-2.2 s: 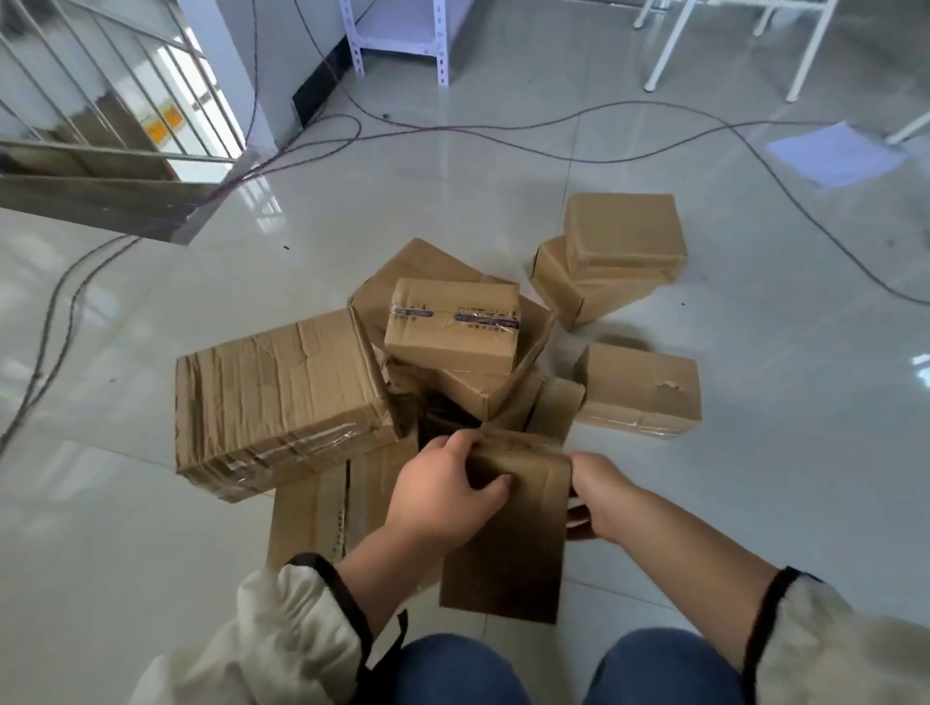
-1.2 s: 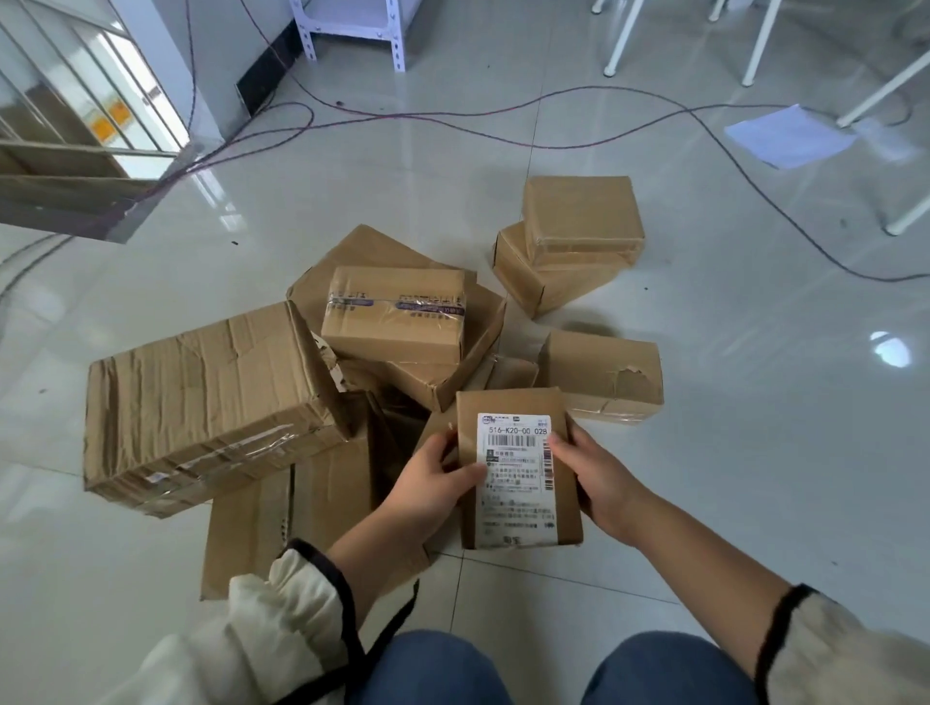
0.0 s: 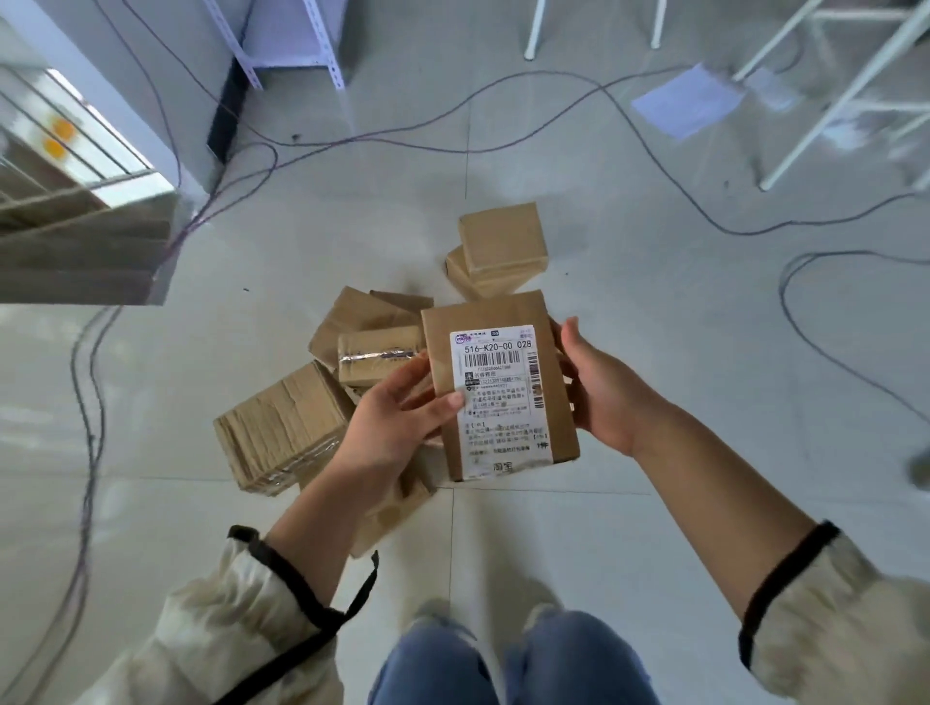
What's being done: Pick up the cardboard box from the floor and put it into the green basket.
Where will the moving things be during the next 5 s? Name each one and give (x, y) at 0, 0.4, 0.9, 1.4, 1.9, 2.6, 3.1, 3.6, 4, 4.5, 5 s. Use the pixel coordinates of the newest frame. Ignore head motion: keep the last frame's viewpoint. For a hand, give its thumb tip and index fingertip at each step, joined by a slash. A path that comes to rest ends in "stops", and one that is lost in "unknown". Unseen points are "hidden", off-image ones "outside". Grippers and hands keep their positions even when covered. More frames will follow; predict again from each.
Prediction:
small brown box with long white shipping label: (500, 387) outside hidden hidden hidden hidden hidden hidden hidden hidden hidden
left hand: (466, 400)/(454, 358) outside/(821, 139) unknown

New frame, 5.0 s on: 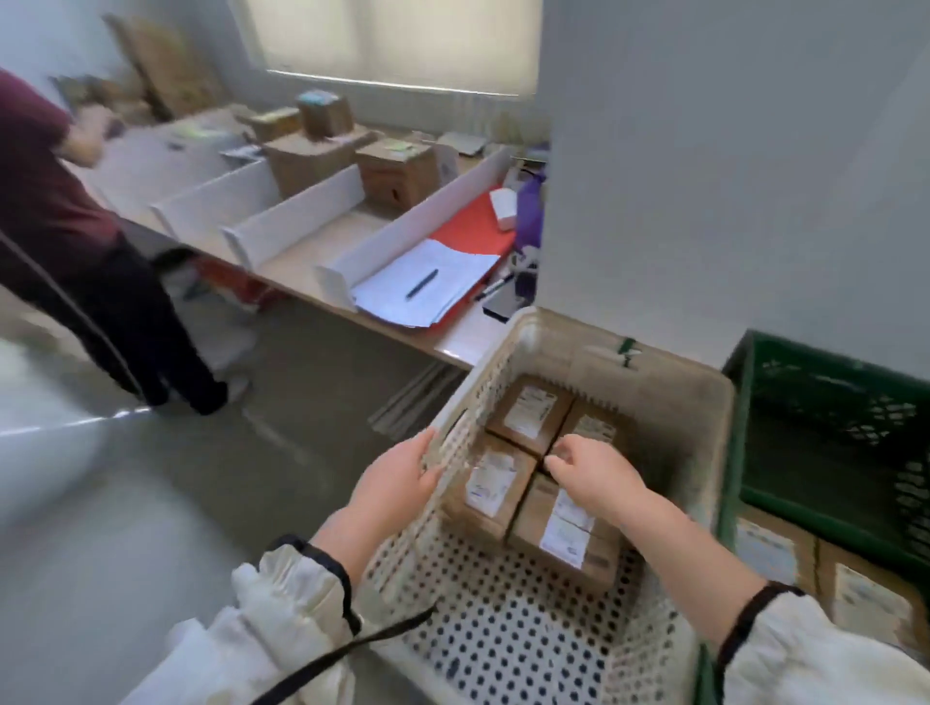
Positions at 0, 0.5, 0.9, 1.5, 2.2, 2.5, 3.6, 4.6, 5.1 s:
left hand: (439, 460)/(434, 416) outside unknown
right hand: (545, 449)/(551, 447) outside outside unknown

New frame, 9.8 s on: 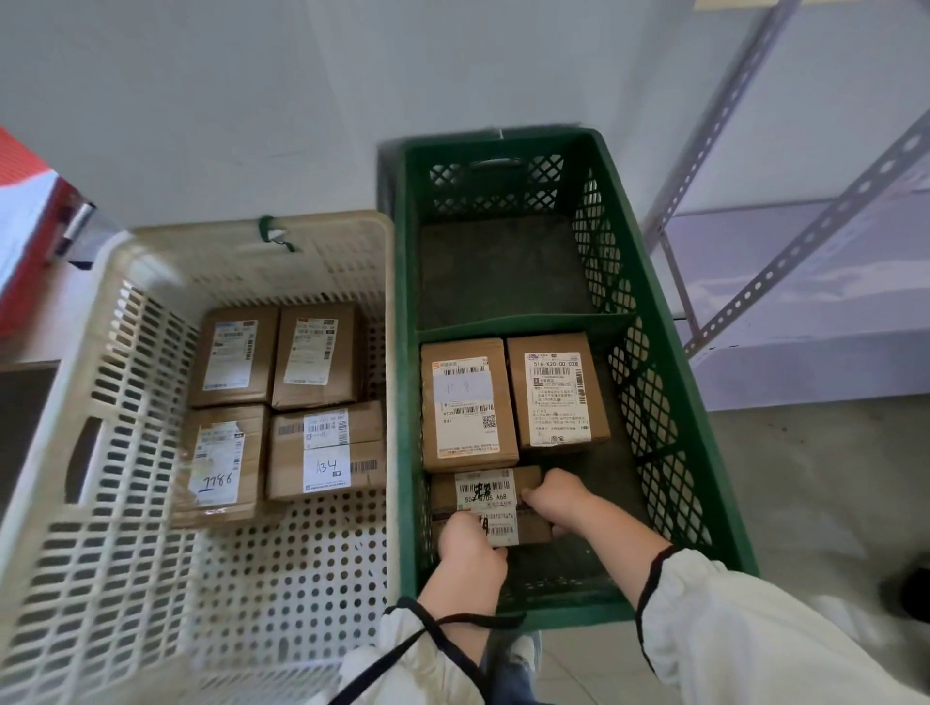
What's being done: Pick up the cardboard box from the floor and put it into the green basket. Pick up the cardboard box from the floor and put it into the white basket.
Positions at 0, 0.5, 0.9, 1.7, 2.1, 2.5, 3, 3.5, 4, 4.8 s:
left hand: (480, 515)/(489, 499) (456, 486)/(452, 476) outside unknown
right hand: (521, 489)/(526, 496) (503, 448)/(507, 451) outside/(65, 667) unknown

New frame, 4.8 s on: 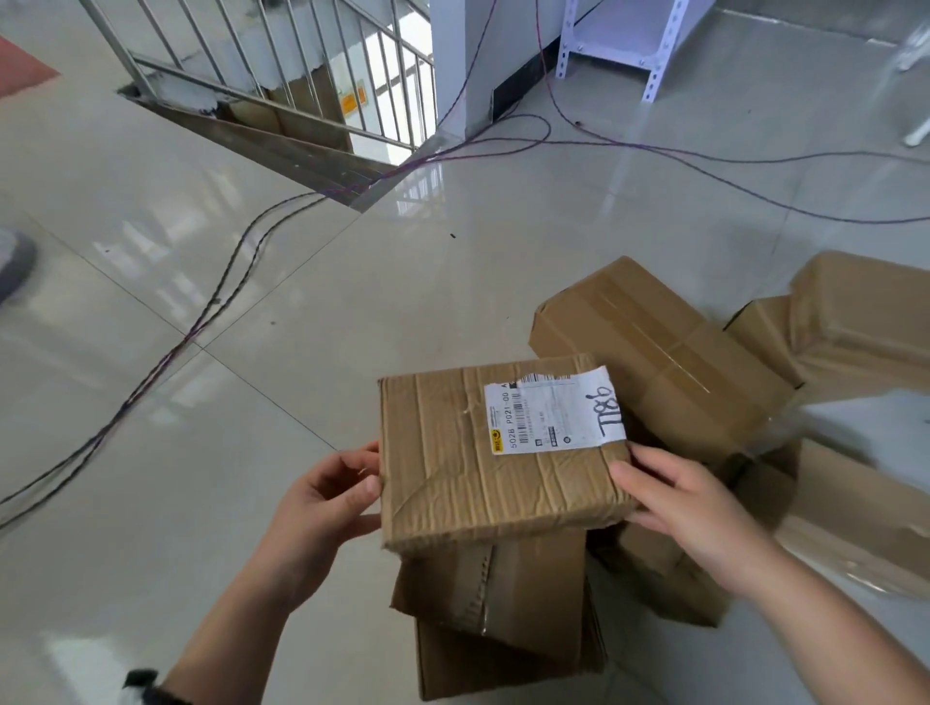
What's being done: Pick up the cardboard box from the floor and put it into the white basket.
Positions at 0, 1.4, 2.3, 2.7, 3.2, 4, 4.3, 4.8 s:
large creased cardboard box marked 7786: (503, 454) (517, 561) hidden hidden hidden hidden hidden hidden
left hand: (386, 497)/(386, 475) (447, 462)/(453, 415) (449, 422)/(467, 387) unknown
right hand: (605, 465)/(589, 444) (553, 440)/(539, 417) (601, 399)/(568, 375) unknown

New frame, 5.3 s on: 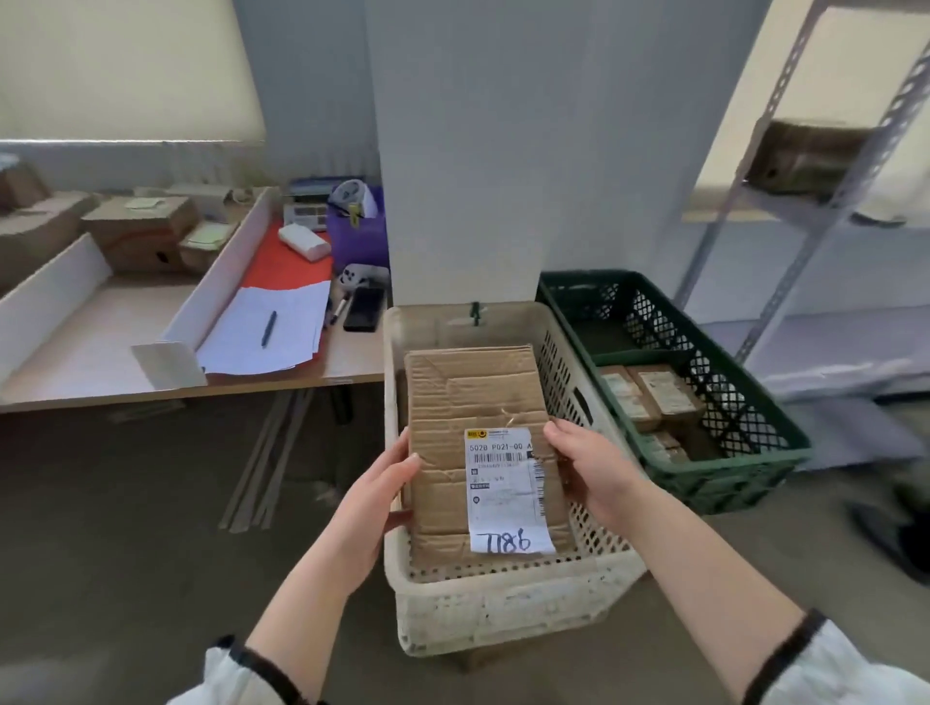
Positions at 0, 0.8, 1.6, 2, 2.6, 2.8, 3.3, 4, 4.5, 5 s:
large creased cardboard box marked 7786: (484, 454) (598, 348) (528, 477) (502, 534) (460, 557) (450, 546) (446, 553) (444, 549) (456, 555) (456, 555)
left hand: (418, 452)/(427, 422) (550, 354)/(544, 342) (507, 475)/(494, 477) (476, 522)/(469, 525) (447, 546)/(435, 554) (443, 551)/(424, 577) (505, 566)/(487, 576) (503, 552)/(488, 571) (443, 450)/(424, 435) (466, 480)/(444, 450)
right hand: (540, 425)/(515, 428) (628, 341)/(609, 346) (549, 468)/(541, 480) (521, 529)/(517, 542) (485, 544)/(489, 549) (474, 545)/(477, 553) (458, 509)/(467, 512) (454, 504)/(470, 512) (477, 427)/(477, 413) (515, 420)/(491, 399)

